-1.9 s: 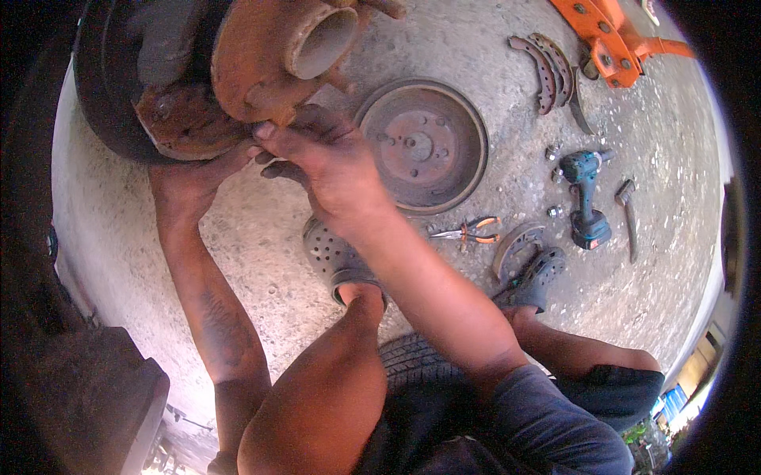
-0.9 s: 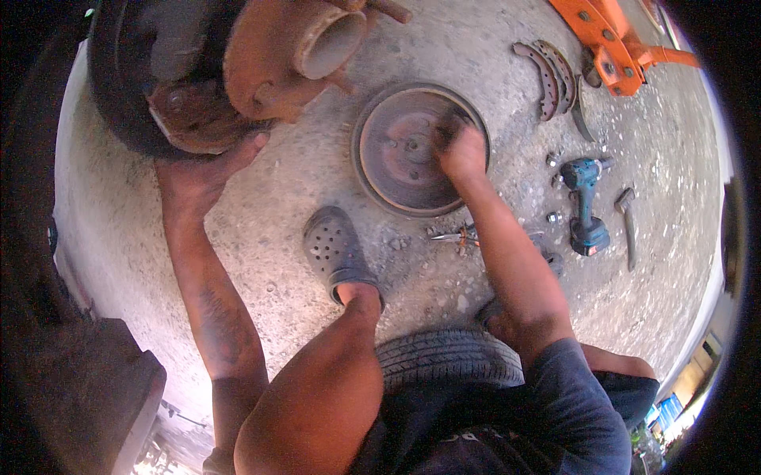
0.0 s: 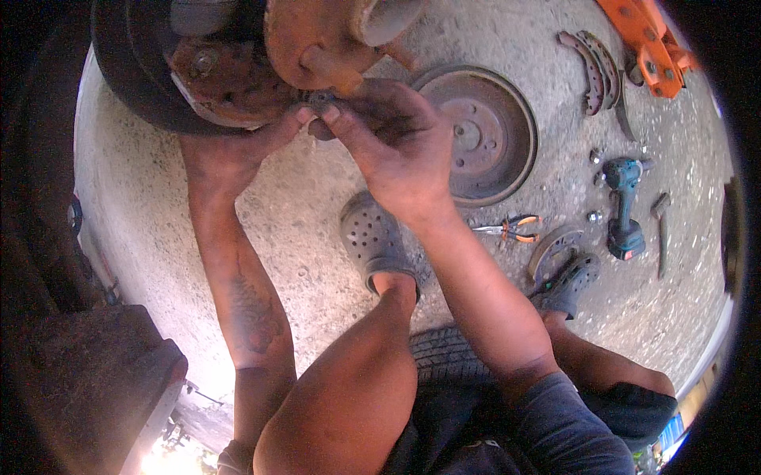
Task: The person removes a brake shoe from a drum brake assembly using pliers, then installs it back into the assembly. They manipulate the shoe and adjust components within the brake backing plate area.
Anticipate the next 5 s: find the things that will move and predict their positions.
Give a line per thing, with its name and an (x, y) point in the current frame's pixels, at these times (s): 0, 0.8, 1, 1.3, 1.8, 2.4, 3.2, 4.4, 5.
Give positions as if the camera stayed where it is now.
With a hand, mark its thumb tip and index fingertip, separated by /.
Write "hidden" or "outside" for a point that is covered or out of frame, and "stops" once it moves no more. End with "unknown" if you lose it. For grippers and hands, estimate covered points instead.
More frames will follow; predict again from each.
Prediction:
orange-handled needle-nose pliers: (507, 229) (507, 229) (507, 229) (507, 229) (507, 229) (507, 229) (507, 229) (501, 229) (455, 243)
small round spring retainer washer: (320, 104) (306, 95) (307, 97) (312, 90) (309, 92) (316, 90) (305, 91) hidden hidden
rusty brown brake shoe: (226, 87) (192, 80) (195, 80) (191, 77) (195, 81) (188, 82) (189, 94) (230, 118) (243, 112)
left hand: (305, 119)/(249, 55) (289, 102)/(232, 44) (291, 95)/(228, 39) (284, 95)/(234, 46) (288, 103)/(246, 51) (286, 93)/(243, 47) (299, 99)/(222, 35) (290, 109)/(232, 63) (306, 122)/(240, 69)
right hand: (332, 113)/(336, 97) (331, 117)/(329, 99) (327, 116)/(321, 107) (331, 113)/(329, 90) (329, 102)/(335, 87) (340, 95)/(327, 95) (325, 95)/(323, 89) (503, 238)/(499, 217) (470, 274)/(456, 257)

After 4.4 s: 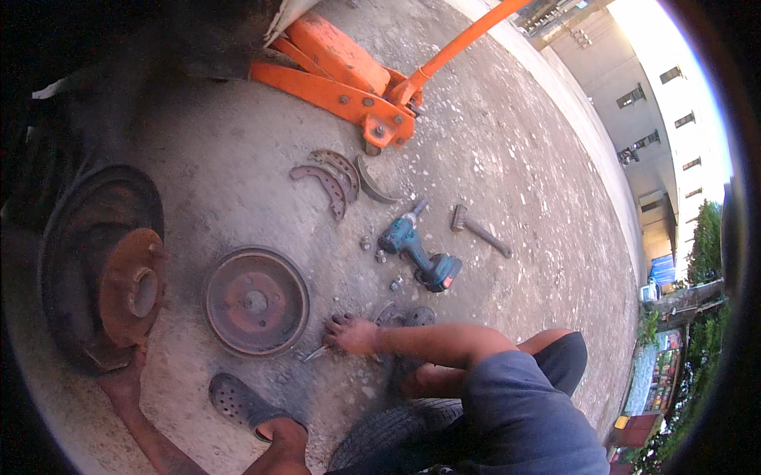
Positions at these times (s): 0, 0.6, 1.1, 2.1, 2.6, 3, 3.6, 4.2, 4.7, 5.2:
orange-handled needle-nose pliers: (326, 347) (273, 382) (205, 355) (191, 357) (189, 354) (188, 348) (180, 359) (219, 341) (270, 293) (257, 306)
rusty brown brake shoe: (109, 354) (114, 348) (121, 335) (122, 330) (121, 327) (123, 322) (120, 321) (112, 332) (113, 337) (112, 339)
left hand: (138, 340)/(95, 315) (150, 346)/(101, 317) (152, 339)/(112, 313) (154, 340)/(111, 311) (154, 339)/(109, 308) (160, 352)/(116, 308) (158, 354)/(119, 314) (157, 347)/(111, 318) (154, 333)/(104, 320) (132, 353)/(128, 369)
right hand: (340, 349)/(327, 336) (307, 393)/(294, 388) (252, 388)/(234, 368) (241, 390)/(210, 361) (229, 383)/(204, 346) (225, 370)/(202, 346) (220, 379)/(183, 335) (260, 360)/(222, 322) (286, 313)/(271, 283) (172, 312)/(171, 306)

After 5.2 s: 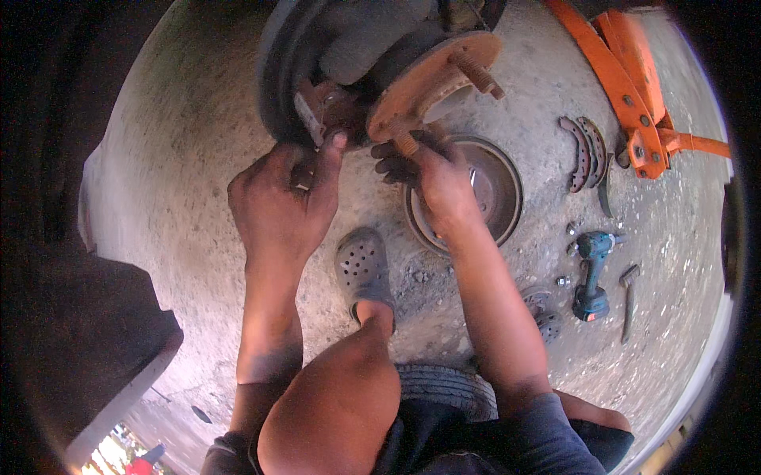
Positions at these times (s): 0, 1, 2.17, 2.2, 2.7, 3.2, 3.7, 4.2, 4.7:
grey brake shoe with adjuster lever: (528, 298) (528, 298) (528, 298) (528, 298) (528, 298) (528, 298) (528, 298) (528, 298) (512, 282)
brake adjuster strut with spring: hidden hidden hidden hidden (536, 274) (532, 269) (543, 308) (620, 286) (622, 429)
left hand: (335, 148)/(308, 161) (328, 145)/(297, 159) (412, 245)/(405, 220) (414, 247)/(408, 221) (410, 243)/(402, 217) (417, 240)/(410, 215) (413, 242)/(405, 223) (486, 272)/(485, 245) (505, 266)/(494, 252)
right hand: (405, 143)/(397, 137) (396, 129)/(389, 108) (560, 207)/(555, 212) (560, 208)/(555, 213) (539, 277)/(537, 270) (534, 273)/(534, 266) (542, 314)/(549, 305) (607, 300)/(615, 285) (613, 441)/(627, 414)

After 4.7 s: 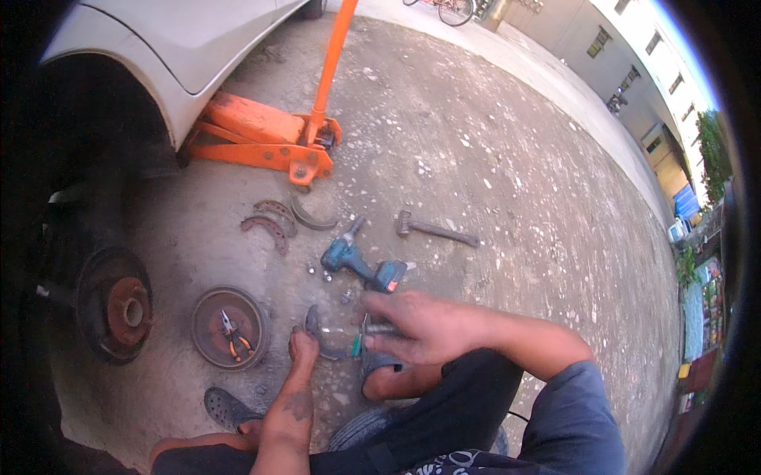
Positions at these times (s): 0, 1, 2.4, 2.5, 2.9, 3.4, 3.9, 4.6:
grey brake shoe with adjuster lever: (316, 336) (201, 368) (200, 374) (203, 371) (208, 364) (214, 363) (213, 351) (326, 304)
brake adjuster strut with spring: (378, 329) (303, 268) (314, 267) (309, 274) (302, 271) (299, 280) (285, 285) (281, 247)
left hand: (311, 332)/(300, 332) (208, 323)/(226, 300) (206, 333)/(227, 305) (209, 330)/(228, 303) (212, 324)/(229, 297) (230, 323)/(241, 301) (240, 317)/(245, 297) (370, 318)/(296, 286)
right hand: (372, 345)/(369, 319) (303, 289)/(296, 253) (314, 289)/(306, 262) (311, 292)/(303, 267) (308, 286)/(304, 265) (308, 293)/(306, 274) (306, 292)/(290, 281) (309, 259)/(290, 250)

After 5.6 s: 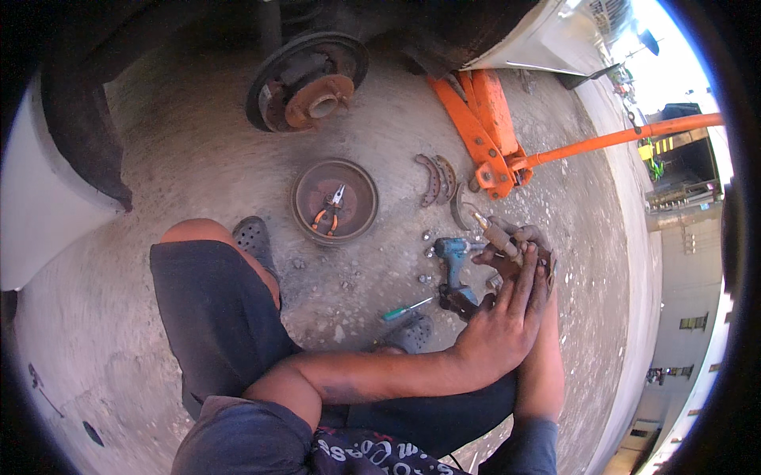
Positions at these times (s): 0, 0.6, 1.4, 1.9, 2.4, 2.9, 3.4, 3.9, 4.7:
grey brake shoe with adjuster lever: (529, 275) (526, 269) (465, 257) (448, 252) (441, 252) (436, 245) (440, 238) (440, 249) (436, 248)
brake adjuster strut with spring: (496, 236) (488, 240) (520, 245) (512, 250) (495, 255) (497, 250) (502, 239) (500, 248) (505, 253)
left hand: (523, 313)/(533, 267) (525, 309)/(532, 262) (479, 205)/(506, 221) (480, 208)/(485, 224) (481, 211)/(482, 221) (473, 199)/(478, 214) (475, 188)/(489, 209) (475, 204)/(486, 217) (478, 202)/(474, 215)
right hand: (532, 248)/(515, 237) (517, 244)/(507, 240) (528, 260)/(529, 244) (517, 266)/(522, 244) (502, 261)/(495, 250) (496, 268)/(499, 247) (507, 254)/(507, 243) (506, 262)/(504, 237) (516, 262)/(506, 253)

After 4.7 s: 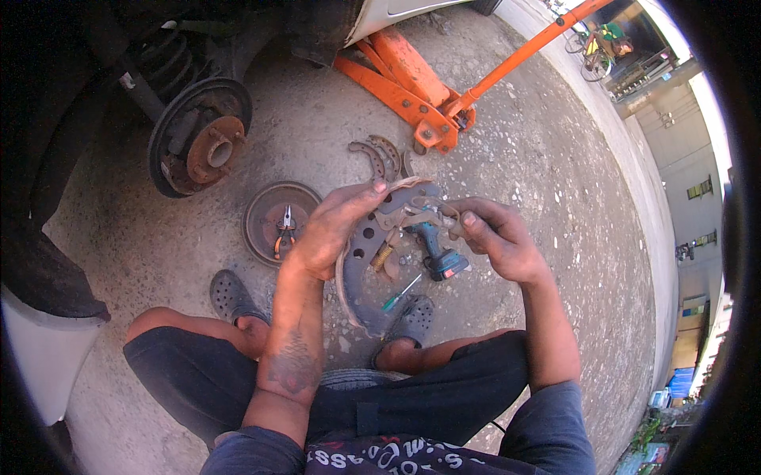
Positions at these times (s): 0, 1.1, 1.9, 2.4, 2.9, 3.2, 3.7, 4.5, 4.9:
grey brake shoe with adjuster lever: (359, 247) (381, 244) (387, 262) (392, 241) (413, 228) (418, 230) (419, 233) (426, 235) (429, 237)
brake adjuster strut with spring: (445, 218) (446, 205) (464, 222) (459, 235) (456, 233) (460, 236) (464, 238) (469, 242) (477, 234)
left hand: (378, 184)/(392, 193) (390, 175)/(412, 188) (388, 200)/(402, 192) (428, 238)/(417, 203) (444, 240)/(432, 211) (442, 235)/(423, 223) (444, 237)/(426, 222) (444, 236)/(434, 220) (455, 230)/(451, 211)
right hand: (459, 225)/(448, 216) (465, 229)/(450, 196) (470, 251)/(435, 209) (448, 257)/(428, 213) (457, 250)/(457, 226) (457, 249)/(461, 225) (458, 251)/(459, 226) (462, 255)/(463, 230) (464, 251)/(468, 224)

